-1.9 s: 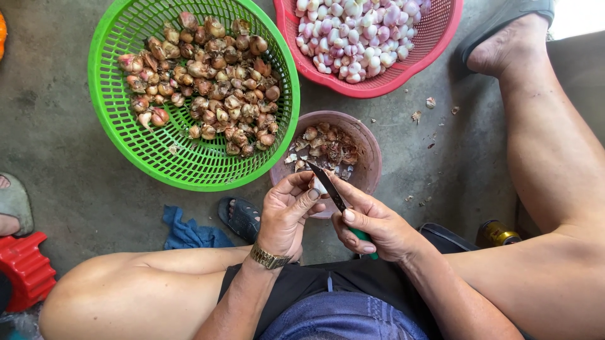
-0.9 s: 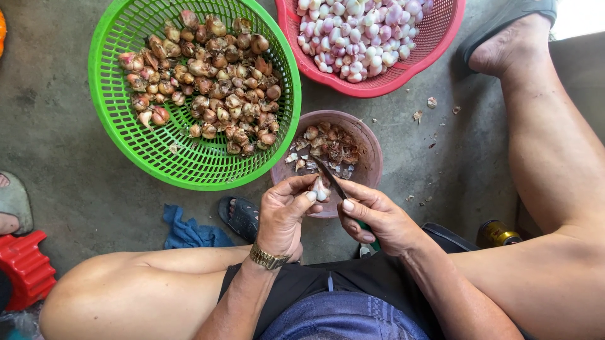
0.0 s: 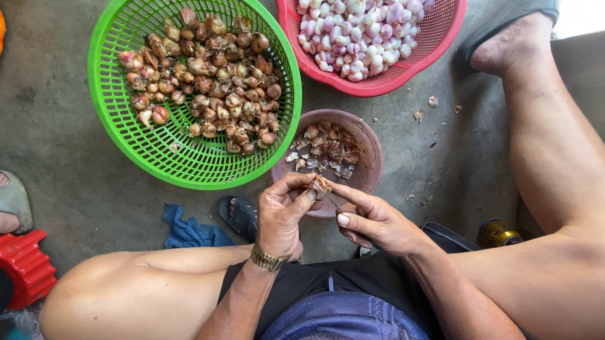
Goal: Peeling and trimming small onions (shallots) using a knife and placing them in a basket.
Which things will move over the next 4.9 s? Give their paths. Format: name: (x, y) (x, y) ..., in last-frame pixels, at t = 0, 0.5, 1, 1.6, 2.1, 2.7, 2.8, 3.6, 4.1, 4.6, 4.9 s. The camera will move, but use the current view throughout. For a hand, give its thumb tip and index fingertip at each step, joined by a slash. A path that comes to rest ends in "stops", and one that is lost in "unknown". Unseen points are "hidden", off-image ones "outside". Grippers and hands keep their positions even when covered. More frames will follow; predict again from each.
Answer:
knife with green handle: (340, 210) (344, 198) (341, 201) (340, 195) (342, 194) (347, 189) (353, 184) (343, 198) (345, 206) (342, 207) (344, 201)
pale shallot: (319, 187) (321, 187) (320, 183) (316, 184) (314, 180) (310, 180) (308, 180) (319, 189) (317, 184) (320, 188) (329, 196)
left hand: (317, 193)/(314, 183) (311, 192)/(314, 177) (323, 191)/(318, 172) (312, 189)/(314, 173) (316, 189)/(312, 171) (312, 186)/(308, 170) (308, 184)/(305, 166) (328, 192)/(318, 184) (326, 187)/(316, 179) (324, 191)/(313, 184) (335, 197)/(327, 191)
right hand: (342, 218)/(324, 183) (347, 203)/(332, 173) (341, 207)/(328, 175) (344, 203)/(331, 176) (345, 200)/(335, 174) (347, 194)/(340, 166) (352, 186)/(346, 159) (344, 205)/(329, 176) (342, 212)/(328, 176) (343, 218)/(327, 185) (345, 206)/(333, 187)

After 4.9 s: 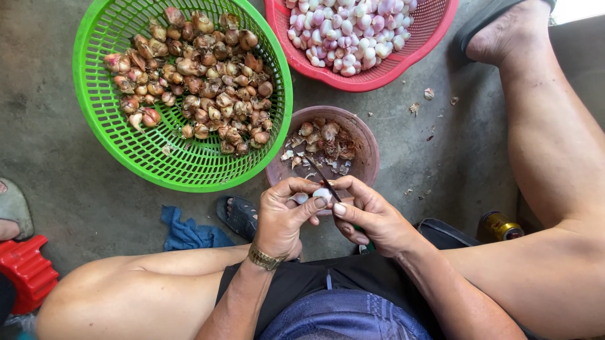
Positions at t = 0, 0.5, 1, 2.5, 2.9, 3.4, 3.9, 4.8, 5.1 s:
knife with green handle: (337, 200) (347, 193) (360, 187) (335, 209) (339, 199) (355, 174) (369, 178) (340, 190) (338, 191)
pale shallot: (322, 195) (327, 195) (369, 118) hidden hidden hidden hidden hidden hidden
small white shallot clove: (301, 198) hidden hidden (317, 195) (322, 194) (309, 173) hidden hidden hidden
left hand: (329, 197)/(320, 190) (318, 195)/(321, 183) (360, 115)/(361, 106) (324, 202)/(313, 197) (329, 198)/(320, 190) (309, 173)/(310, 165) (235, 90)/(234, 82) (235, 126)/(232, 118) (249, 130)/(236, 115)
right hand: (338, 206)/(326, 186) (347, 194)/(338, 175) (360, 180)/(352, 162) (336, 213)/(319, 190) (342, 202)/(333, 187) (358, 171)/(349, 148) (348, 183)/(347, 192) (332, 195)/(329, 164) (329, 197)/(331, 159)

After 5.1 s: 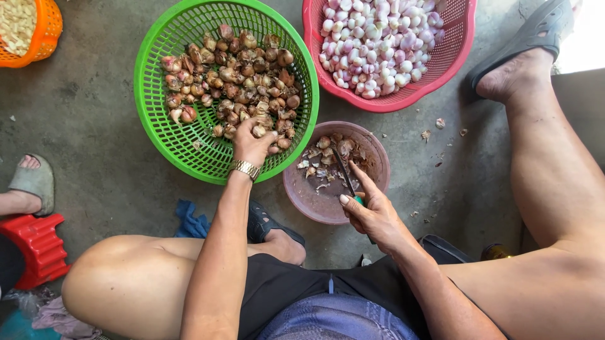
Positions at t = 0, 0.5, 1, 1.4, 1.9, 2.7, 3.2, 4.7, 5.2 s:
purple-tinged shallot: (259, 131) (282, 139) (314, 182) (317, 175) (323, 179) (330, 182) (332, 191) (333, 179) (334, 181)
left hand: (274, 133)/(263, 120) (286, 143)/(282, 127) (318, 192)/(316, 173) (320, 181)/(318, 172) (329, 188)/(323, 171) (333, 190)/(321, 179) (339, 197)/(331, 186) (330, 186)/(324, 172) (331, 188)/(326, 173)
right hand: (344, 197)/(348, 163) (352, 193)/(339, 170) (353, 190)/(342, 168) (357, 191)/(339, 171) (360, 192)/(338, 174) (346, 210)/(334, 181) (346, 206)/(338, 190) (355, 198)/(340, 171) (358, 197)/(342, 172)

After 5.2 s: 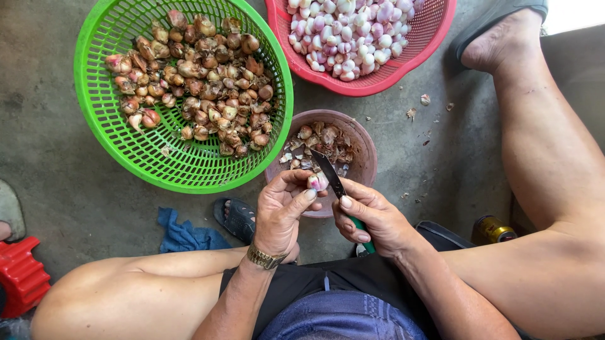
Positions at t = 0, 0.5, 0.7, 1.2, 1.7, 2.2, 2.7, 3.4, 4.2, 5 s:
knife with green handle: (341, 197) (340, 201) (335, 199) (346, 185) (334, 200) (338, 193) (339, 194) (341, 200) (341, 196) (350, 192)
purple-tinged shallot: (318, 182) (314, 179) (311, 182) (306, 178) (310, 183) (320, 180) (310, 178) (311, 180) (321, 187) (316, 179)
left hand: (315, 190)/(309, 173) (307, 186)/(309, 167) (320, 189)/(311, 171) (302, 186)/(302, 175) (310, 190)/(306, 187) (310, 181)/(315, 172) (314, 184)/(309, 165) (316, 184)/(307, 175) (325, 190)/(319, 181) (313, 183)/(318, 167)
right hand: (345, 199)/(326, 171) (340, 201)/(323, 168) (336, 204)/(319, 175) (346, 185)/(335, 157) (335, 206)/(320, 173) (338, 197)/(326, 167) (344, 196)/(330, 158) (340, 206)/(325, 163) (342, 201)/(332, 182) (349, 195)/(336, 165)

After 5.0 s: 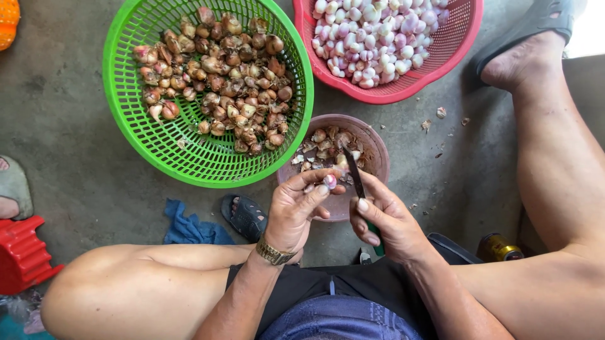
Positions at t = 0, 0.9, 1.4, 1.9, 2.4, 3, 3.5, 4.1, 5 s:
knife with green handle: (362, 196) (355, 199) (351, 197) (360, 189) (353, 196) (362, 191) (357, 194) (347, 198) (346, 210)
purple-tinged shallot: (329, 181) (333, 186) (327, 185) (327, 178) (333, 182) (330, 179) (362, 94) hidden hidden
small purple shallot clove: hidden (310, 192) (307, 188) (305, 187) (307, 189) (308, 184) (310, 182) (312, 178) (325, 186)
left hand: (327, 185)/(331, 170) (329, 191)/(331, 179) (326, 188)/(325, 176) (325, 190)/(324, 176) (329, 189)/(327, 180) (328, 180)/(326, 173) (370, 94)/(371, 82) (313, 180)/(316, 169) (328, 191)/(321, 184)
right hand: (361, 199)/(349, 169) (357, 205)/(340, 174) (352, 201)/(340, 173) (359, 192)/(351, 161) (354, 200)/(342, 171) (359, 187)/(355, 155) (358, 186)/(348, 165) (349, 198)/(339, 161) (344, 219)/(329, 179)

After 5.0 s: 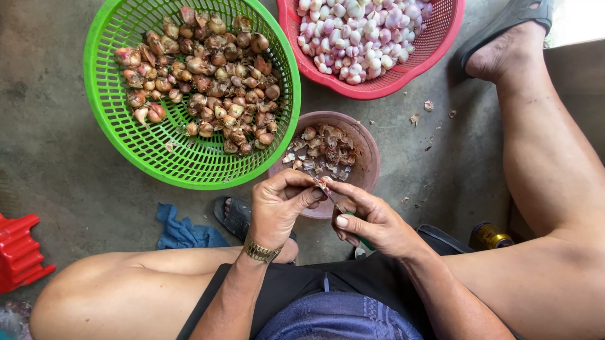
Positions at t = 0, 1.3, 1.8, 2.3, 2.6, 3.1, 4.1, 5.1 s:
knife with green handle: (340, 210) (344, 198) (352, 185) (378, 180) (346, 191) (341, 193) (357, 186) (336, 207)
handful of brown shallots: hidden hidden hidden hidden hidden (261, 128) (324, 200) (300, 191)
left hand: (322, 191)/(315, 184) (328, 188)/(325, 179) (324, 181)/(322, 170) (268, 99)/(268, 96) (270, 135)/(271, 128) (261, 129)/(261, 121) (335, 209)/(335, 191) (322, 197)/(309, 186)
right hand: (339, 219)/(324, 179) (347, 199)/(338, 182) (352, 185)/(344, 155) (354, 185)/(353, 185) (339, 196)/(339, 164) (336, 197)/(329, 165) (345, 199)/(336, 165) (341, 219)/(322, 185)

